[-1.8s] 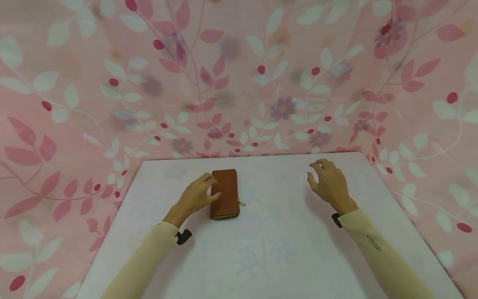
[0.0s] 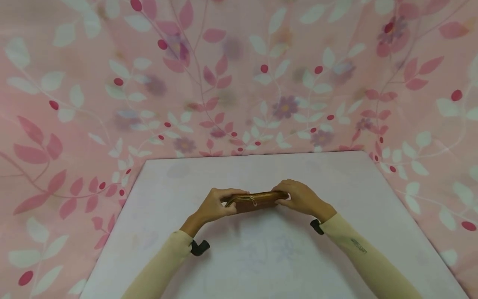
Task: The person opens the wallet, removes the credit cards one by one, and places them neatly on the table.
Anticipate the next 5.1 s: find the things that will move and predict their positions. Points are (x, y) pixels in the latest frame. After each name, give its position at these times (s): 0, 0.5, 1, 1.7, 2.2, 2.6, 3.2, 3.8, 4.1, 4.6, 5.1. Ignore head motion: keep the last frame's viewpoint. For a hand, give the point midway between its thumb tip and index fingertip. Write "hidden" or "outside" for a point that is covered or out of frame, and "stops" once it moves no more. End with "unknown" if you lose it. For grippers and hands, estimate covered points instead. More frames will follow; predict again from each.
right hand: (273, 198) (275, 199) (254, 198) (249, 198) (251, 194) (259, 192) (261, 189) (271, 189) (280, 190) (296, 193) (295, 202)

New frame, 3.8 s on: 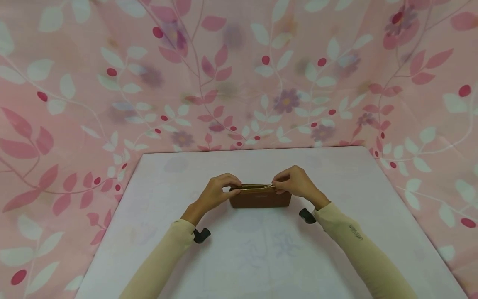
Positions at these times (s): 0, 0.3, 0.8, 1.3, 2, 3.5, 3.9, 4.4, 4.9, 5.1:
right hand: (271, 186) (281, 187) (297, 190) (295, 199) (293, 196) (251, 186) stops

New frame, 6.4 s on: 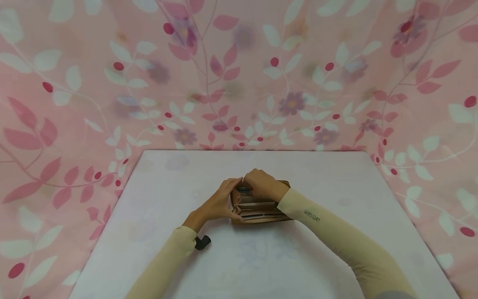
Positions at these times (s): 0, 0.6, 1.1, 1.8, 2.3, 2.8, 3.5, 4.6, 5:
dark blue card: (246, 189) (246, 188) (246, 188) (247, 187) (247, 187) (254, 175) (304, 166) (309, 182) (308, 181)
right hand: (249, 191) (246, 188) (247, 184) (244, 187) (244, 184) (253, 172) (307, 164) (312, 185) (307, 177)

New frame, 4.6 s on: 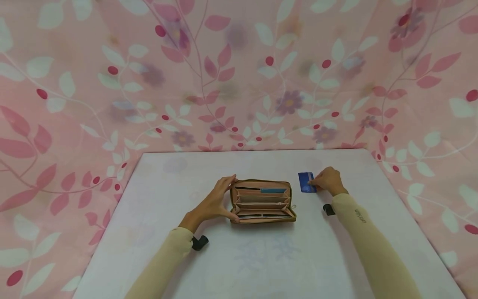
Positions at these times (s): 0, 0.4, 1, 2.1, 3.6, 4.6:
plain black card: (248, 189) (248, 189) (248, 189) (244, 189) (253, 173) (321, 176)
right hand: (311, 184) (307, 176) (261, 179) (244, 191) (254, 169) (326, 174)

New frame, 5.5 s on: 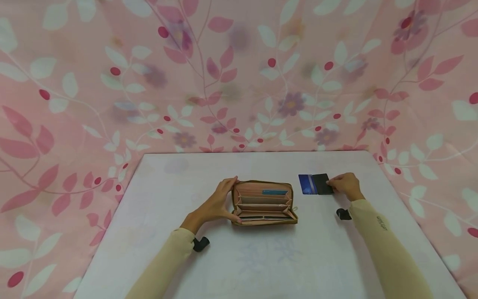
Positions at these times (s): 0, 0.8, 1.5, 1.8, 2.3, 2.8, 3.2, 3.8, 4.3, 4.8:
light blue card: (275, 193) (275, 193) (275, 193) (272, 192) (271, 192) (272, 190) (275, 189) (288, 166) (314, 164) (336, 174)
right hand: (329, 183) (307, 171) (270, 190) (270, 192) (269, 192) (272, 188) (273, 185) (291, 161) (319, 160) (342, 169)

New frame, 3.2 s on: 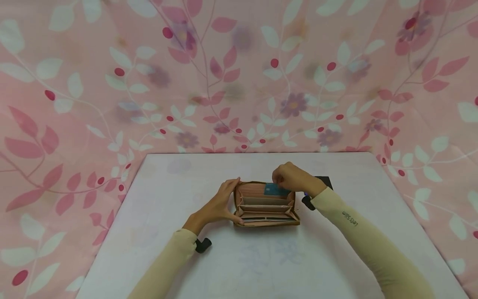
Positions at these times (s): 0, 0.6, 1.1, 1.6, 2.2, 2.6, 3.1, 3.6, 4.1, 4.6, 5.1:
light blue card: (277, 189) (290, 167) (316, 165) (339, 175) (343, 184) (340, 186) stops
right hand: (275, 185) (294, 162) (322, 161) (345, 170) (349, 180) (346, 183) (343, 184) (281, 181) (270, 195) (270, 195) (272, 188)

